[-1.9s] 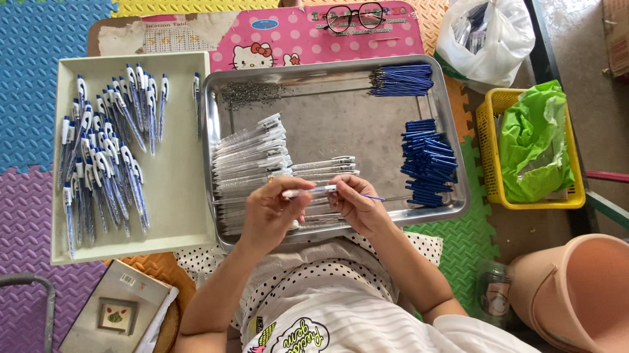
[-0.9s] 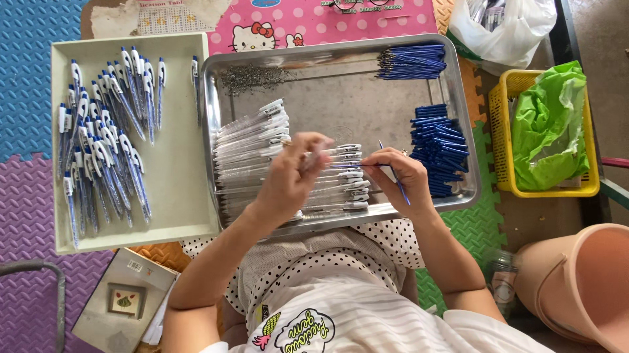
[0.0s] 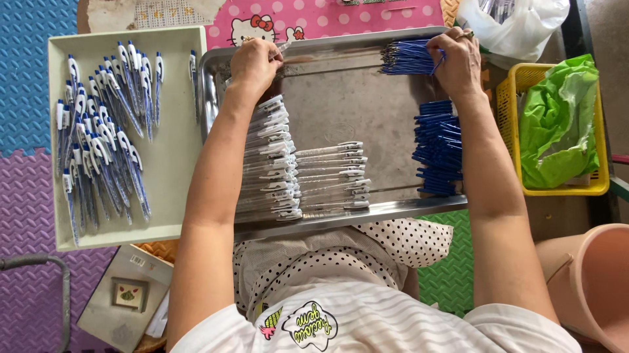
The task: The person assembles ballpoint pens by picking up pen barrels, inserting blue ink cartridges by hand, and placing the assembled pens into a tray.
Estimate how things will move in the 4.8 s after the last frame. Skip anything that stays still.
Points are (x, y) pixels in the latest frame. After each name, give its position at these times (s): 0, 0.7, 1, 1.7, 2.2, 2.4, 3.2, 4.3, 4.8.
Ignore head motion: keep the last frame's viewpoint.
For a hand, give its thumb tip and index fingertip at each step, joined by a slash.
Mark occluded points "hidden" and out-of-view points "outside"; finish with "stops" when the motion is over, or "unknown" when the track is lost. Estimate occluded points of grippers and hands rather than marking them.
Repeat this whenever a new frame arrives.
clear pen barrel with white clip: (275, 51) (284, 59) (278, 27) (282, 118) (317, 146) (313, 147) (314, 146) (326, 146) (326, 146)
thin blue ink refill: (439, 61) (446, 74) (435, 73) (350, 149) (352, 147) (350, 150) (354, 140) (385, 185) (374, 244)
clear pen with white clip: hidden hidden hidden hidden hidden hidden (136, 86) (277, 207) (292, 220)
blue pen plunger: hidden hidden hidden hidden hidden hidden hidden (273, 163) (281, 187)
left hand: (282, 65)/(280, 62) (293, 73)/(292, 66) (294, 27)/(302, 33) (289, 134)/(270, 107) (58, 210)/(6, 215) (74, 195)/(15, 201) (152, 106)/(142, 90) (282, 234)/(278, 180) (303, 240)/(297, 195)
right hand: (431, 48)/(428, 43) (434, 54)/(430, 50) (418, 60)/(413, 55) (318, 142)/(314, 136) (332, 148)/(327, 142) (330, 148)/(324, 140) (333, 141)/(327, 131) (341, 213)/(350, 200) (311, 233)/(326, 238)

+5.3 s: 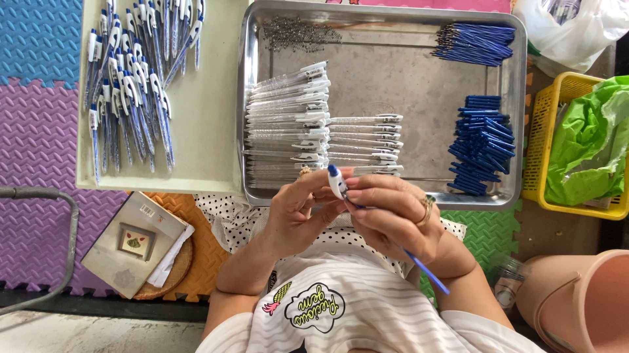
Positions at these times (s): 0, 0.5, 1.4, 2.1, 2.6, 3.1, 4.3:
thin blue ink refill: (405, 251) (383, 249) (484, 152) (527, 160) (435, 184) hidden (422, 157)
clear pen with white clip: (341, 191) (332, 167) (355, 222) (347, 205) (372, 191) hidden (310, 129)
blue pen plunger: (333, 172) (324, 136) (416, 160) (503, 132) hidden hidden hidden
left hand: (344, 207)/(342, 171) (343, 201)/(335, 152) (355, 241)/(376, 195) (350, 214)/(363, 171) (368, 208)/(375, 171) (355, 161)/(347, 112) (354, 132)/(358, 138)
right hand: (345, 202)/(352, 214) (341, 200)/(340, 206) (443, 139)/(423, 141) (514, 135)/(517, 132) (396, 174)/(393, 151) (580, 44)/(568, 34) (388, 145)/(388, 137)

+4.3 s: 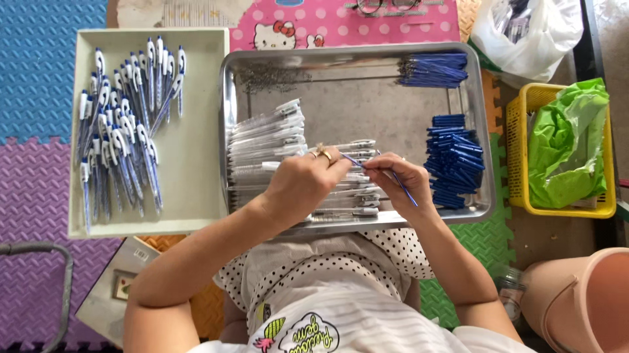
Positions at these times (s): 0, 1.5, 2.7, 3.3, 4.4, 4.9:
thin blue ink refill: (398, 180) (452, 67) (361, 141) (425, 144) (360, 264) (355, 270)
clear pen with white clip: (290, 165) (265, 81) (329, 140) (343, 142) stops
clear pen with white clip: (167, 103) (167, 103) (167, 103) (159, 80) (300, 217) (297, 218)
thin blue ink refill: (360, 165) (429, 57) hidden hidden hidden hidden
left hand: (331, 164)/(336, 169) (263, 48)/(281, 47) (144, 150)/(122, 134) (166, 86)/(161, 67) (307, 226)/(290, 190) (305, 226)/(289, 195)
right hand: (365, 172)/(364, 165) (442, 57)/(442, 48) (344, 140)/(339, 130) (406, 137)/(387, 139) (310, 226)/(314, 241) (307, 229)/(309, 244)

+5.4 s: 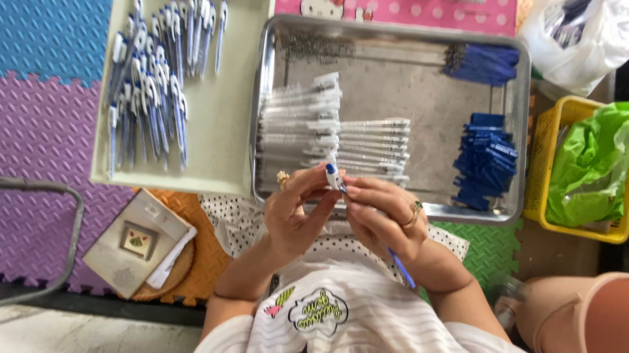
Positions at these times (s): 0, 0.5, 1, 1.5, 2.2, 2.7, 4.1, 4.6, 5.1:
thin blue ink refill: (391, 252) (374, 234) (384, 241) (408, 169) (492, 153) (529, 184) (417, 182) (426, 188) (440, 179)
clear pen with white clip: (336, 182) (332, 162) (330, 169) (356, 190) (357, 206) (321, 188) (356, 157) (323, 123) (342, 123)
blue pen plunger: (330, 169) (328, 141) (326, 149) (374, 166) (425, 146) (508, 150) hidden hidden hidden
thin blue ink refill: hidden hidden hidden hidden hidden hidden (361, 159) (382, 161) (403, 153)
left hand: (337, 195)/(324, 162) (336, 182)/(319, 147) (332, 182)/(316, 151) (360, 198)/(358, 176) (365, 208)/(371, 180) (319, 191)/(314, 163) (347, 175)/(354, 147) (308, 116)/(308, 100) (368, 138)/(364, 116)
right hand: (344, 197)/(345, 207) (338, 190)/(336, 193) (344, 193)/(340, 193) (362, 167)/(368, 166) (453, 127)/(434, 125) (521, 155)/(522, 151) (395, 160)/(383, 153) (400, 165)/(394, 157) (417, 163)/(411, 154)

